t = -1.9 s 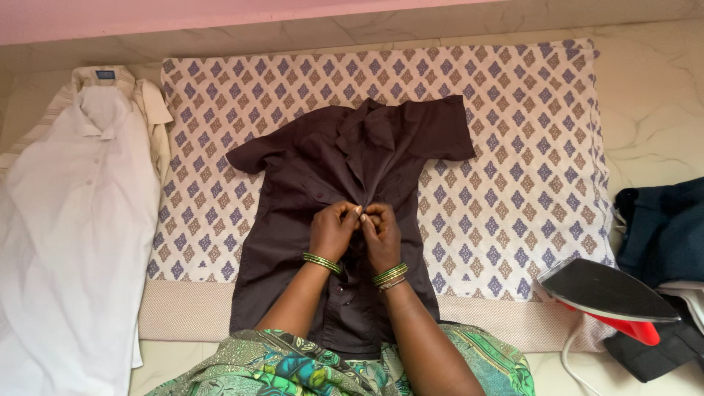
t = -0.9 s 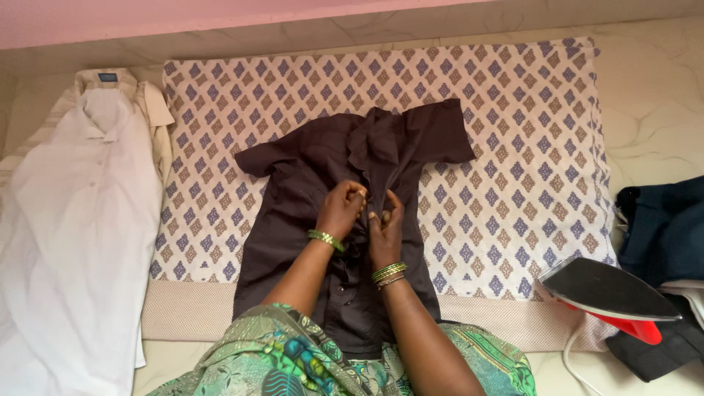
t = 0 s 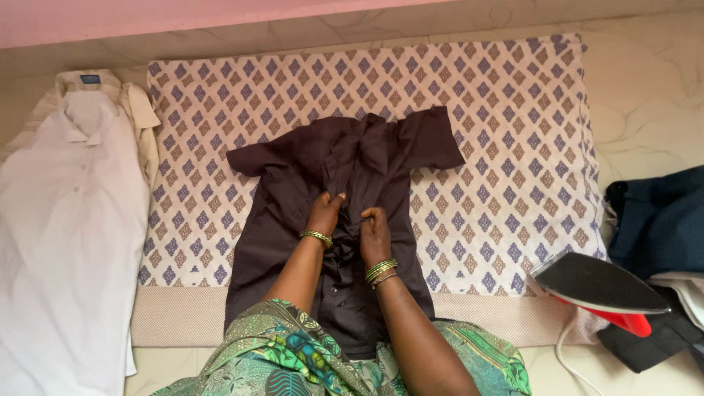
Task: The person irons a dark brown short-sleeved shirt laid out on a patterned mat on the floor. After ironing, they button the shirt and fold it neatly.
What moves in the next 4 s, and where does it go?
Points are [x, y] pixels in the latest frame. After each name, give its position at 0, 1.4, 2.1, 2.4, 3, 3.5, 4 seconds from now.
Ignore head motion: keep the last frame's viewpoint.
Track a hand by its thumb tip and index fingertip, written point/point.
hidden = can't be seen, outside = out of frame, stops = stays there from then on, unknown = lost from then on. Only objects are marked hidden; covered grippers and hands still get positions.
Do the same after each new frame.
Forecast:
left hand: [344, 194]/[337, 206] [345, 199]/[349, 206] [357, 210]/[353, 208] [357, 207]/[351, 207] [353, 205]/[348, 206] [359, 210]/[354, 208] [353, 208]/[351, 208]
right hand: [367, 222]/[364, 215] [359, 212]/[357, 209] [361, 210]/[367, 205] [362, 209]/[366, 205] [363, 211]/[362, 206] [358, 212]/[365, 209] [353, 216]/[361, 208]

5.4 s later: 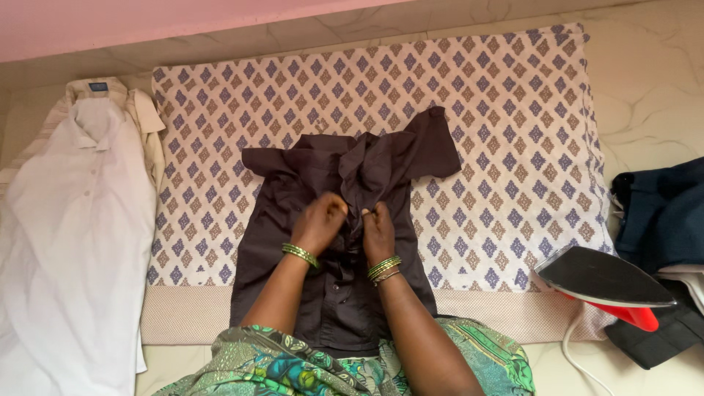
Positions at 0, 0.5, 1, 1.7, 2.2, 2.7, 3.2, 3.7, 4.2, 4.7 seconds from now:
dark brown short-sleeved shirt: [341, 231] [340, 231] [343, 254] [321, 311] [303, 345] [292, 364] [293, 378] [300, 378] [307, 374] [299, 385]
left hand: [348, 210]/[342, 206] [328, 165]/[323, 163] [288, 239]/[294, 232] [271, 340]/[271, 332] [210, 365]/[214, 358] [224, 371]/[225, 364] outside/[284, 375] [264, 381]/[264, 391] [265, 382]/[258, 392] outside
right hand: [365, 211]/[369, 213] [362, 214]/[368, 214] [384, 218]/[411, 192] [390, 288]/[384, 268] [404, 316]/[400, 305] [352, 352]/[351, 336] [321, 383]/[315, 381] outside/[329, 381] [365, 371]/[373, 357] outside/[323, 395]

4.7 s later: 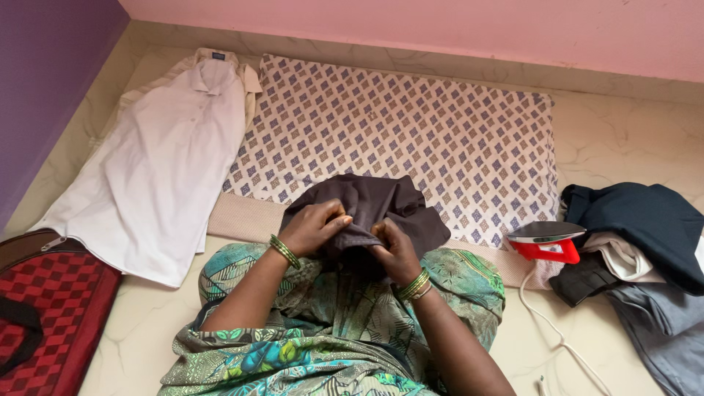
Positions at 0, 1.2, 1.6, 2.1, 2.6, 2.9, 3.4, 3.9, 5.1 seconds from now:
left hand: [348, 219]/[335, 221] [345, 239]/[338, 214] [341, 219]/[341, 217] [348, 207]/[342, 207] [306, 176]/[300, 174] [304, 179]/[298, 177] [341, 198]/[335, 195] [313, 189]/[305, 187] [312, 183]/[309, 179]
right hand: [367, 244]/[373, 237] [360, 236]/[367, 227] [381, 228]/[387, 220] [381, 214]/[381, 205] [393, 241]/[392, 225] [388, 251]/[391, 235] [350, 218]/[361, 193] [402, 227]/[396, 210] [354, 255]/[378, 209]

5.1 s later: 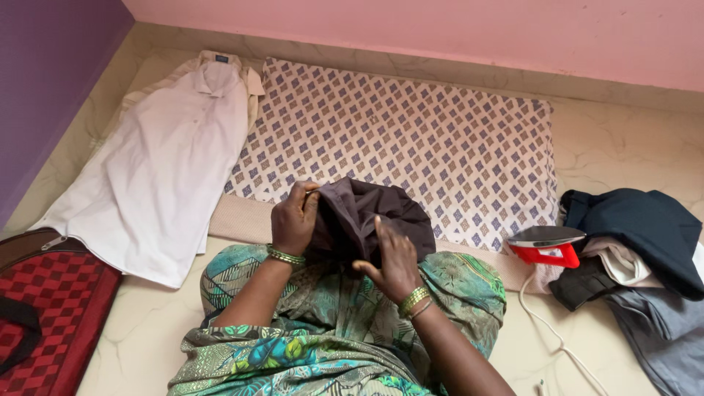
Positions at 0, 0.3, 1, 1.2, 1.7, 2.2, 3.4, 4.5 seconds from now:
dark brown short-sleeved shirt: [361, 220] [355, 223] [362, 225] [363, 226] [359, 231] [360, 235] [359, 230] [358, 121]
left hand: [317, 192]/[314, 187] [339, 206]/[337, 200] [313, 196]/[314, 192] [315, 198]/[319, 195] [318, 203]/[324, 201] [313, 195]/[320, 196] [316, 194]/[320, 194] outside
right hand: [356, 263]/[380, 218] [349, 219]/[356, 184] [367, 260]/[370, 228] [370, 232]/[359, 225] [360, 232]/[358, 228] [376, 249]/[373, 253] [353, 241]/[363, 228] outside

